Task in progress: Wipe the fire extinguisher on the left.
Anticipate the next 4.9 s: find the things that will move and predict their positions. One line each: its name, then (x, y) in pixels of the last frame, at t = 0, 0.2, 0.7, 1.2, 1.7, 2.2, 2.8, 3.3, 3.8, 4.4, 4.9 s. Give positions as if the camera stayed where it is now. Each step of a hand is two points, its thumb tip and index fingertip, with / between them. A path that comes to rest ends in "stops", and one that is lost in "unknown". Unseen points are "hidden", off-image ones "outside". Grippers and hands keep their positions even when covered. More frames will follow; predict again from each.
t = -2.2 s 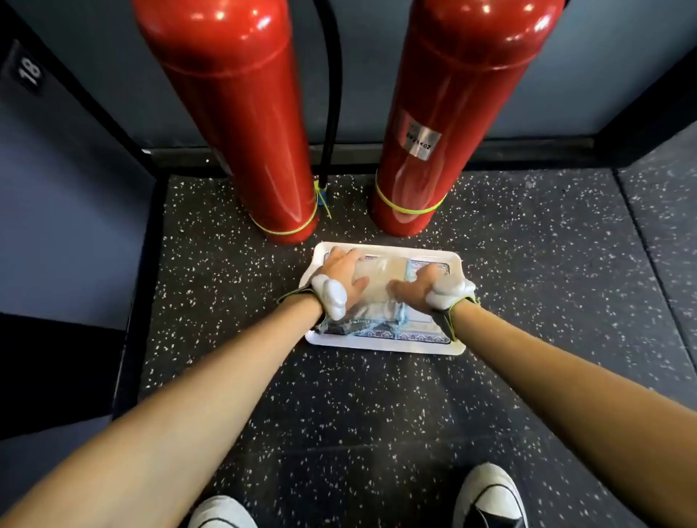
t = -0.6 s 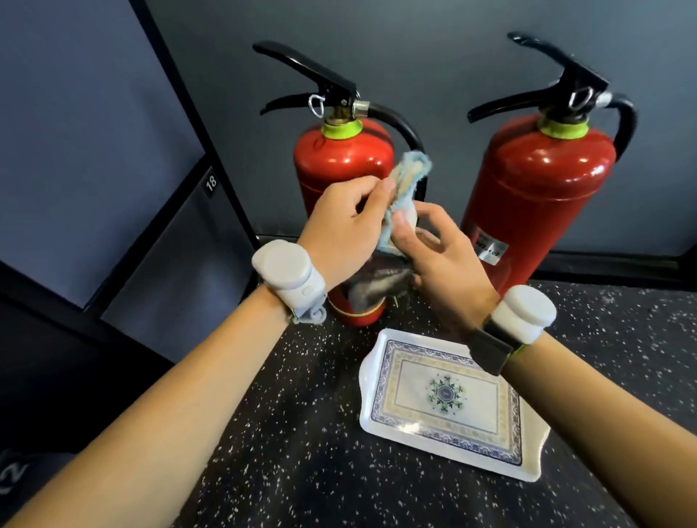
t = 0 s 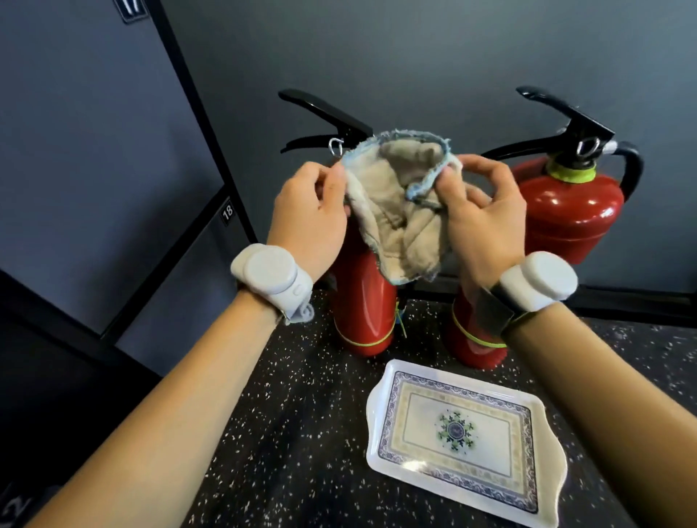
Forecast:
beige rag with blue edging: (400, 207) (385, 172) (384, 184) (385, 207) (321, 223) (343, 209) (348, 193) (353, 205) (401, 218) (380, 121) (420, 160)
left hand: (340, 166)/(338, 193) (352, 176)/(352, 173) (334, 181)/(336, 161) (331, 183)/(333, 160) (292, 185)/(297, 170) (318, 190)/(314, 165) (326, 170)/(333, 159) (333, 186)/(331, 169) (349, 168)/(376, 166) (344, 171)/(326, 161) (342, 172)/(326, 161)
right hand: (444, 171)/(450, 166) (373, 185)/(376, 165) (378, 201)/(377, 168) (401, 200)/(390, 175) (319, 209)/(306, 181) (390, 186)/(379, 169) (393, 194)/(385, 167) (383, 187)/(381, 168) (418, 165)/(409, 176) (353, 104)/(360, 111) (401, 135)/(375, 128)

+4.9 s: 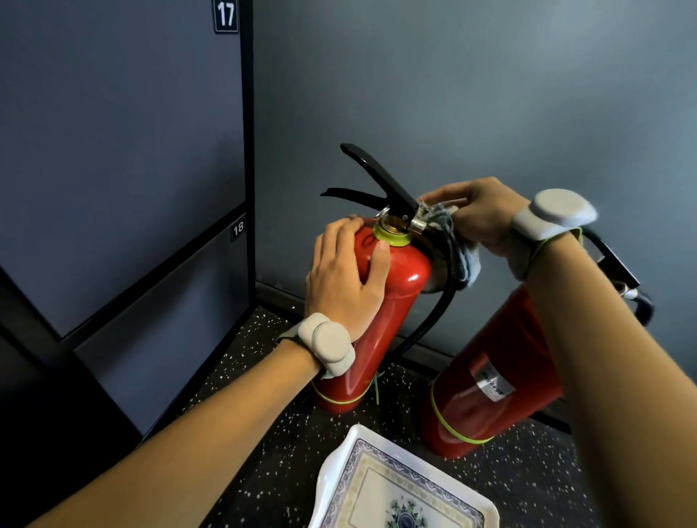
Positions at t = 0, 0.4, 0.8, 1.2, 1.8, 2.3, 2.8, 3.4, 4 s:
beige rag with blue edging: (453, 248) (451, 248) (367, 204) (415, 219) (376, 170) (397, 191) (397, 189) (369, 206) (310, 172)
left hand: (382, 240)/(363, 219) (383, 243)/(364, 218) (380, 245)/(362, 218) (384, 246)/(366, 217) (381, 243)/(361, 220) (384, 244)/(367, 221) (360, 232)/(363, 222) (346, 184)/(353, 184) (291, 140)/(286, 149)
right hand: (442, 219)/(420, 206) (431, 221)/(413, 210) (383, 195)/(367, 194) (408, 194)/(400, 209) (376, 114)/(368, 122) (400, 152)/(396, 161) (408, 158)/(402, 163) (393, 166)/(369, 168) (404, 212)/(408, 201)

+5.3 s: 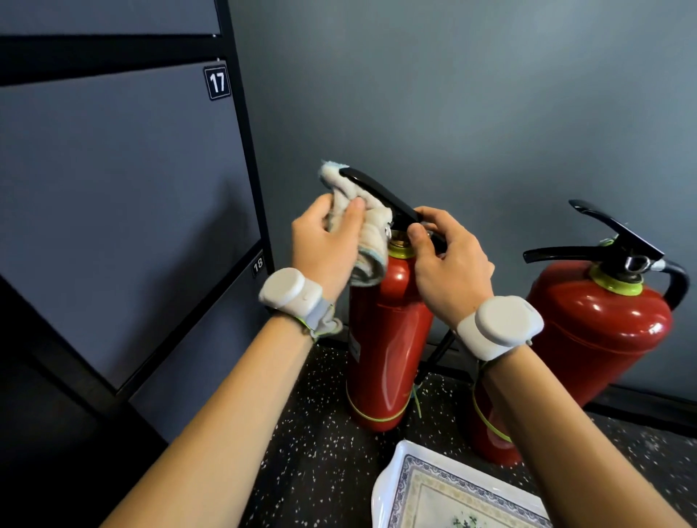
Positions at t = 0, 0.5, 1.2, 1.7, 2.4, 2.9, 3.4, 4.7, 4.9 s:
beige rag with blue edging: (362, 223) (314, 244) (356, 242) (327, 204) (435, 221) (458, 251) (468, 261) (434, 367) (445, 343)
left hand: (352, 200)/(352, 218) (301, 232)/(294, 241) (343, 237)/(349, 235) (321, 211)/(314, 187) (378, 247)/(374, 241) (383, 253)/(380, 238) (379, 254)/(375, 238) stops
right hand: (418, 222)/(413, 208) (418, 224)/(413, 210) (415, 223)/(412, 211) (425, 214)/(426, 204) (442, 218)/(437, 194) (462, 256)/(471, 255) (468, 270)/(468, 254) (422, 371)/(430, 355) (434, 347)/(445, 332)

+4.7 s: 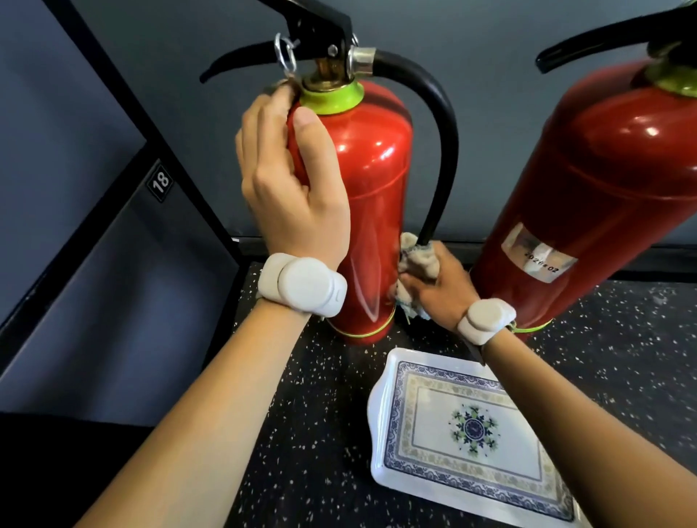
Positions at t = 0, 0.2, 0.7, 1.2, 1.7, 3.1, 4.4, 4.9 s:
beige rag with blue edging: (416, 270) (426, 239) (411, 284) (410, 287) (412, 308) (403, 168) (367, 305) (362, 210)
left hand: (292, 116)/(295, 93) (288, 118)/(291, 95) (289, 123)/(293, 99) (289, 122)/(294, 102) (291, 123)/(291, 102) (289, 90)/(308, 134) (276, 105)/(304, 122) (277, 102)/(307, 110)
right hand: (403, 276)/(411, 256) (413, 247)/(425, 225) (399, 286)/(401, 263) (418, 272)/(387, 258) (421, 301)/(410, 288) (398, 162)/(413, 140) (408, 290)/(397, 295) (338, 199)/(399, 202)

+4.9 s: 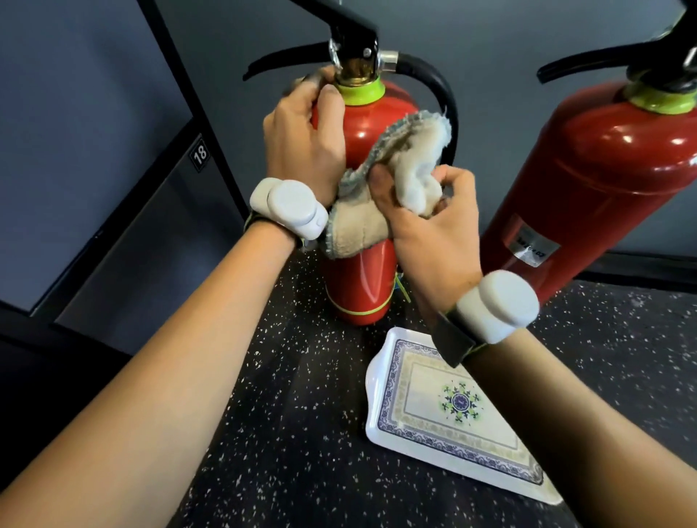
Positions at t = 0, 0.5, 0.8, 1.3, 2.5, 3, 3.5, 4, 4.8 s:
beige rag with blue edging: (387, 183) (359, 265) (359, 282) (369, 327) (347, 270) (259, 151) (324, 256) (317, 272) (280, 127)
left hand: (325, 87)/(346, 96) (320, 95)/(335, 119) (320, 93)/(324, 123) (322, 94)/(332, 116) (330, 238)/(319, 239) (231, 123)/(216, 137) (303, 237)/(301, 239) (305, 256)/(301, 255) (259, 113)/(259, 106)
right hand: (370, 170)/(417, 180) (343, 259)/(377, 255) (349, 278)/(386, 268) (362, 327)/(389, 311) (328, 288)/(339, 288) (386, 160)/(412, 170) (372, 88)/(405, 98) (375, 91)/(411, 98) (378, 94)/(412, 99)

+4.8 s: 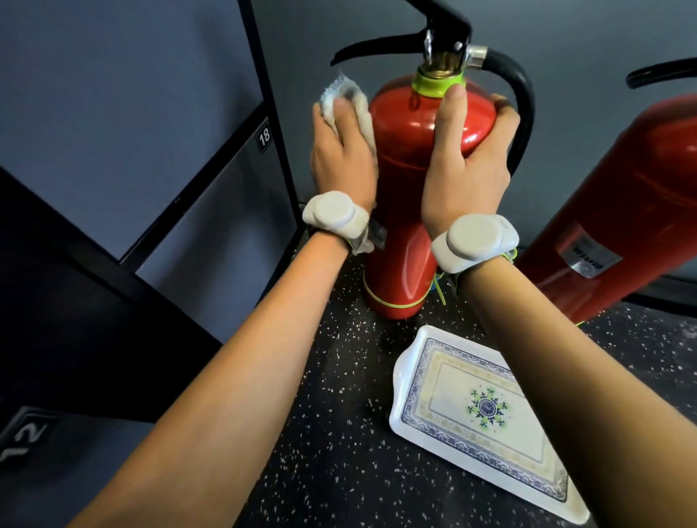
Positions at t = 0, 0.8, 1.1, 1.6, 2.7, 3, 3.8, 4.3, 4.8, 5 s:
beige rag with blue edging: (351, 114) (354, 232) (348, 179) (362, 185) (381, 187) (399, 190) (386, 191) (421, 192) (492, 210) (568, 207)
red fire extinguisher: (414, 194) (414, 194) (416, 191) (424, 197) (443, 197) (455, 198) (445, 200) (449, 192) (480, 177) (480, 177)
left hand: (335, 100)/(333, 93) (350, 201)/(352, 212) (370, 100)/(391, 125) (366, 100)/(373, 162) (389, 103)/(391, 177) (394, 98)/(403, 185) (386, 84)/(392, 181) (430, 103)/(426, 154) (548, 123)/(506, 127) (489, 91)/(448, 88)
right hand: (459, 87)/(487, 96) (453, 87)/(485, 97) (367, 134)/(480, 105) (410, 169)/(487, 89) (426, 174)/(478, 114) (453, 175)/(498, 120) (431, 175)/(478, 128) (468, 152)/(476, 114) (493, 194)/(472, 193) (601, 166)/(573, 184)

